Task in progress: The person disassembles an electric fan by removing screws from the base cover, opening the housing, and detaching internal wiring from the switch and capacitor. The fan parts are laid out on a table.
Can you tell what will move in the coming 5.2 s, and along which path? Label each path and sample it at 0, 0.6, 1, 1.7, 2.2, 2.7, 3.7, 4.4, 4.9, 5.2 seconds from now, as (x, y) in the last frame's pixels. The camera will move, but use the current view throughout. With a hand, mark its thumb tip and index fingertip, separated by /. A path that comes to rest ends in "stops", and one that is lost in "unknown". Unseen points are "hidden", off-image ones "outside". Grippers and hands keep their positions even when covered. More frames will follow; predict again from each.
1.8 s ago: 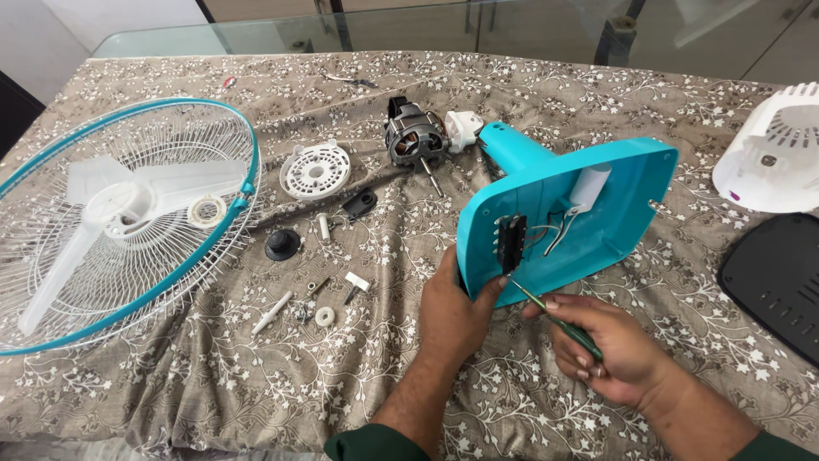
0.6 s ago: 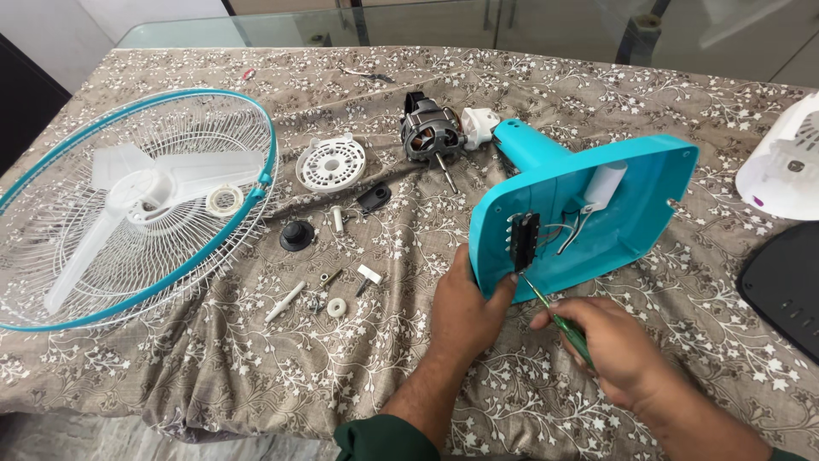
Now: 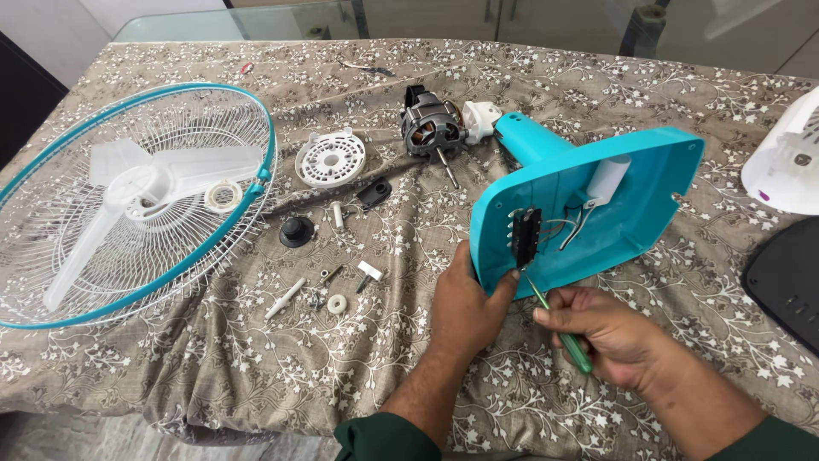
green-handled screwdriver: (559, 328) (540, 327) (542, 327) (540, 321) (535, 317) (525, 317) (519, 305) (519, 309) (527, 315) (555, 272)
teal fan base: (584, 209) (580, 207) (580, 205) (574, 204) (566, 199) stops
left hand: (515, 273)/(490, 252) (493, 270)/(481, 269) (521, 279)/(522, 275) (514, 273)/(503, 280) (516, 274)/(502, 280) (515, 274)/(517, 295) (504, 271)/(518, 269) (503, 277)/(514, 273) (502, 274)/(513, 273) (494, 255)/(511, 258)
right hand: (542, 312)/(552, 316) (528, 312)/(530, 315) (532, 306)/(529, 309) (548, 317)/(529, 313) (537, 316)/(532, 312) (528, 321)/(524, 319) (549, 317)/(517, 317) (540, 320)/(517, 320) (535, 328)/(525, 324) (556, 303)/(558, 289)

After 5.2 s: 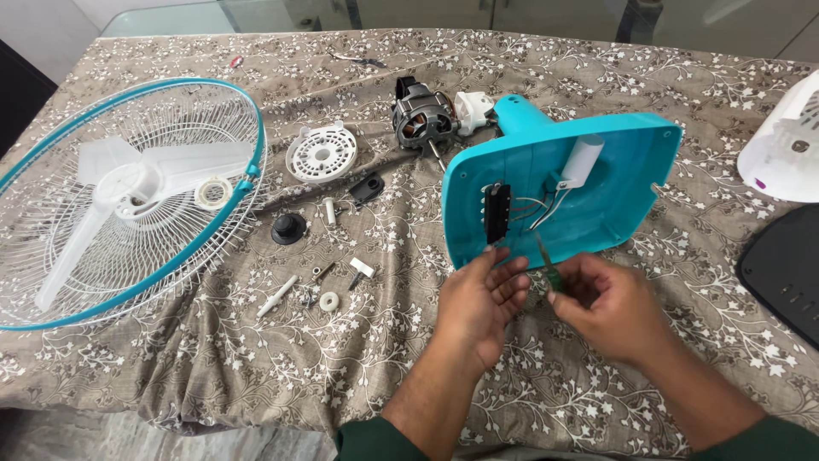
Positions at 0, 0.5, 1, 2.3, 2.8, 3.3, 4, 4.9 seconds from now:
green-handled screwdriver: (550, 266) (553, 251) (551, 251) (551, 254) (558, 249) (536, 256) (518, 256) (519, 256)
small metal screw: (494, 247) (500, 243) (508, 256) hidden hidden hidden hidden hidden
left hand: (488, 251)/(505, 254) (492, 250)/(509, 254) (502, 260)/(515, 268) (333, 296)/(327, 282) (348, 281)/(328, 263) (490, 241)/(482, 210) (497, 240)/(493, 173) (487, 219)/(497, 174)
right hand: (551, 298)/(554, 284) (554, 267)/(564, 248) (551, 269)/(564, 249) (551, 269)/(565, 252) (552, 268)/(565, 248) (547, 277)/(527, 267) (533, 267)/(509, 267) (535, 266)/(510, 269)

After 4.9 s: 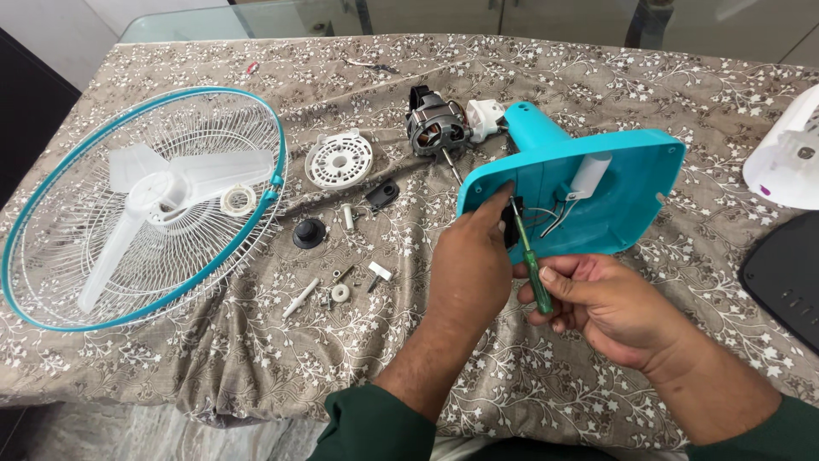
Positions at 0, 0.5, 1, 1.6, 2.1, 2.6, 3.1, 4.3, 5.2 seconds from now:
green-handled screwdriver: (530, 261) (538, 259) (544, 261) (549, 252) (550, 245) (535, 229) (545, 243) (554, 234) (594, 211)
teal fan base: (567, 197) (566, 198) (572, 200) (570, 199) (571, 197) (569, 194) (569, 195) (575, 196) (601, 194)
left hand: (499, 226)/(510, 183) (495, 228)/(509, 184) (507, 232)/(514, 188) (514, 232)/(512, 189) (508, 232)/(512, 190) (504, 236)/(510, 194) (506, 236)/(512, 195) (512, 220)/(477, 141) (562, 212)/(540, 149)
right hand: (546, 271)/(521, 273) (556, 264)/(530, 269) (558, 256)/(538, 247) (557, 247)/(524, 250) (556, 239)/(527, 243) (538, 241)/(530, 239) (537, 260)/(545, 238) (554, 251)/(557, 217) (602, 229)/(602, 212)

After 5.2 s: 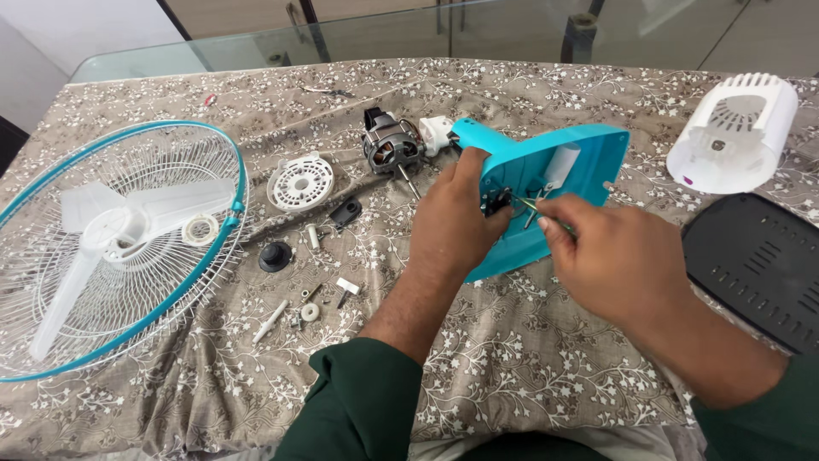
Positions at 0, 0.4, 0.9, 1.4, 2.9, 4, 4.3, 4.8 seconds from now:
green-handled screwdriver: (537, 210) (539, 213) (524, 206) (534, 212) (504, 289) (511, 255) (512, 255) (535, 245)
teal fan base: (545, 195) (547, 197) (547, 199) (546, 198) (525, 197) stops
left hand: (510, 214)/(484, 158) (509, 217)/(483, 163) (507, 219)/(481, 165) (505, 220)/(479, 161) (489, 268)/(479, 271) (479, 219)/(432, 173) (480, 216)/(450, 178) (484, 222)/(460, 178)
right hand: (545, 226)/(544, 210) (547, 224)/(547, 217) (553, 235)/(536, 212) (540, 221)/(566, 217) (513, 303)/(507, 284) (520, 256)/(505, 269) (522, 255)/(506, 270) (538, 233)/(501, 244)

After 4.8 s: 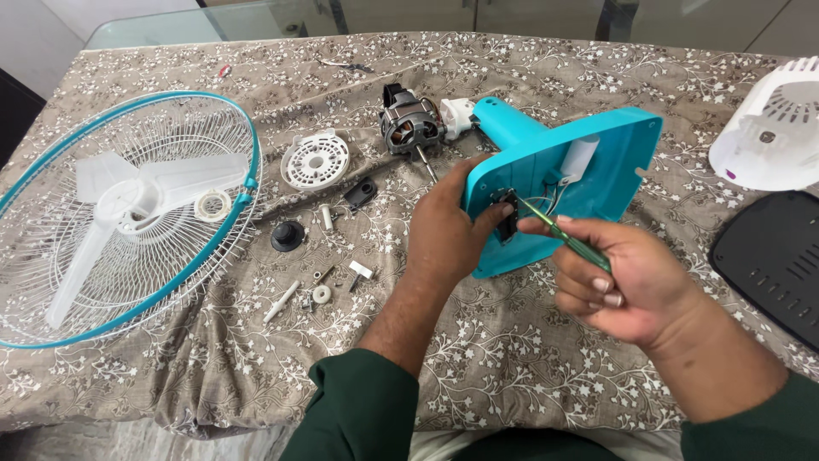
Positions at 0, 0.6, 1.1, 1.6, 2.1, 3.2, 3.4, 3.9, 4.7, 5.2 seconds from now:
green-handled screwdriver: (563, 236) (561, 221) (544, 232) (550, 248) (538, 253) (557, 254) (553, 258) (548, 253) (531, 221) (545, 253)
left hand: (510, 209)/(487, 160) (507, 212)/(491, 158) (500, 213)/(475, 165) (496, 215)/(469, 171) (496, 214)/(468, 172) (500, 219)/(474, 175) (500, 218)/(473, 176) (499, 219)/(472, 176) (504, 222)/(487, 168) (507, 224)/(496, 173)
right hand: (568, 223)/(526, 232) (551, 232)/(546, 208) (541, 247)/(539, 220) (559, 234)/(537, 258) (544, 236)/(521, 258) (553, 231)/(540, 247) (551, 234)/(536, 256) (546, 227)/(531, 250) (532, 233)/(544, 244) (522, 226)/(533, 235)

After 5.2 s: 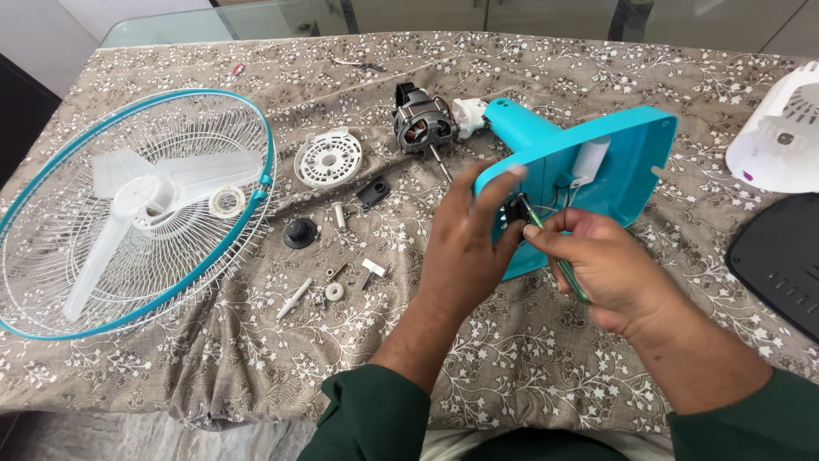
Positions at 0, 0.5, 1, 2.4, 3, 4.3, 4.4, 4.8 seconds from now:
green-handled screwdriver: (558, 256) (559, 257) (541, 255) (539, 253) (549, 251) (580, 240) (600, 228) (599, 221)
left hand: (521, 226)/(511, 175) (530, 223)/(532, 208) (532, 213)/(521, 208) (537, 205)/(525, 199) (541, 199)/(518, 203) (516, 199)/(511, 198) (519, 199)/(509, 200) (532, 208)/(520, 204)
right hand: (535, 229)/(546, 238) (550, 226)/(540, 243) (571, 250)/(525, 251) (558, 253)/(534, 264) (564, 238)/(530, 251) (588, 252)/(577, 249) (603, 241)/(594, 236) (596, 240)/(598, 233)

